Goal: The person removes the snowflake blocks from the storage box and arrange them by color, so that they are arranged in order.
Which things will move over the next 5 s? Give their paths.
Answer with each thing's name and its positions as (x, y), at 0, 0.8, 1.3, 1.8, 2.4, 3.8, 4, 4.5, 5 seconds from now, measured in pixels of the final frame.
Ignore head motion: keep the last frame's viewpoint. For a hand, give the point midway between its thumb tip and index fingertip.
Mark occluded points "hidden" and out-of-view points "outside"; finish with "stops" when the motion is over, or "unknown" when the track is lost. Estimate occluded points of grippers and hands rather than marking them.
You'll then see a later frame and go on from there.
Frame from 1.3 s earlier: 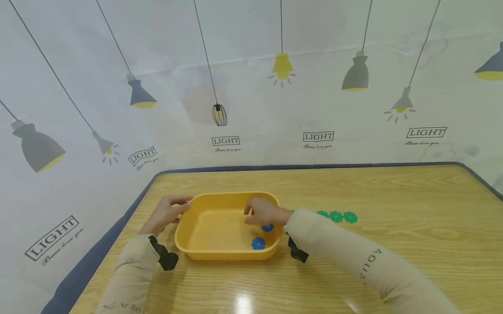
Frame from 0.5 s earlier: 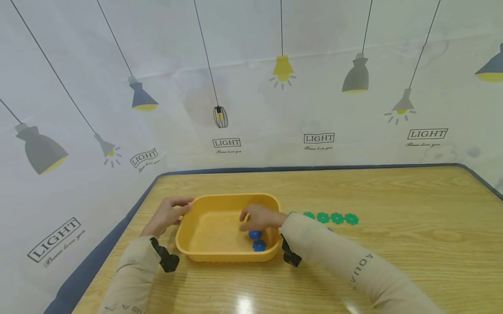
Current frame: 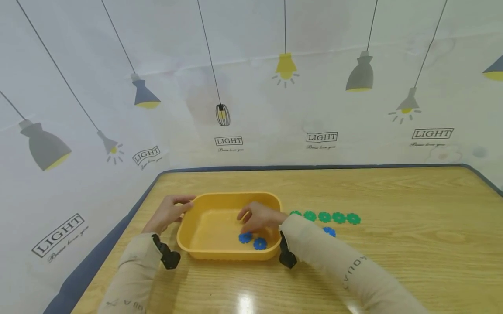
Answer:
blue snowflake block: (245, 237) (242, 241) (240, 241) (240, 237) (239, 228) (345, 231) stops
right hand: (241, 223) (241, 235) (241, 236) (241, 232) (239, 220) (341, 222) (341, 224) (340, 225) (342, 221)

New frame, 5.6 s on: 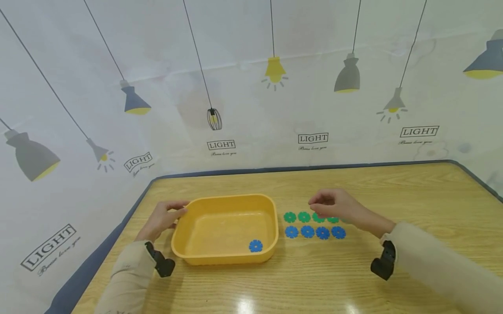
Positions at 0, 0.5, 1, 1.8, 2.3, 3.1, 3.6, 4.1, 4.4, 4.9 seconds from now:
blue snowflake block: (255, 246) (255, 246) (255, 246) (255, 246) (255, 247) (236, 240) stops
right hand: (308, 204) (257, 209) (239, 225) (239, 235) (244, 240) (240, 234) (236, 228) (237, 238) (238, 237) (235, 234)

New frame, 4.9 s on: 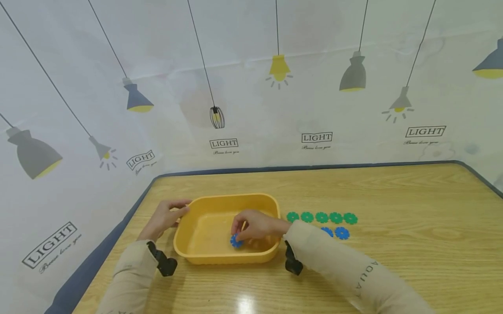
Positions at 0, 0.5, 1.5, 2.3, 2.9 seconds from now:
blue snowflake block: (237, 241) (256, 226) (358, 224) (359, 233) (359, 233)
right hand: (238, 234) (257, 219) (353, 216) (352, 226) (352, 226)

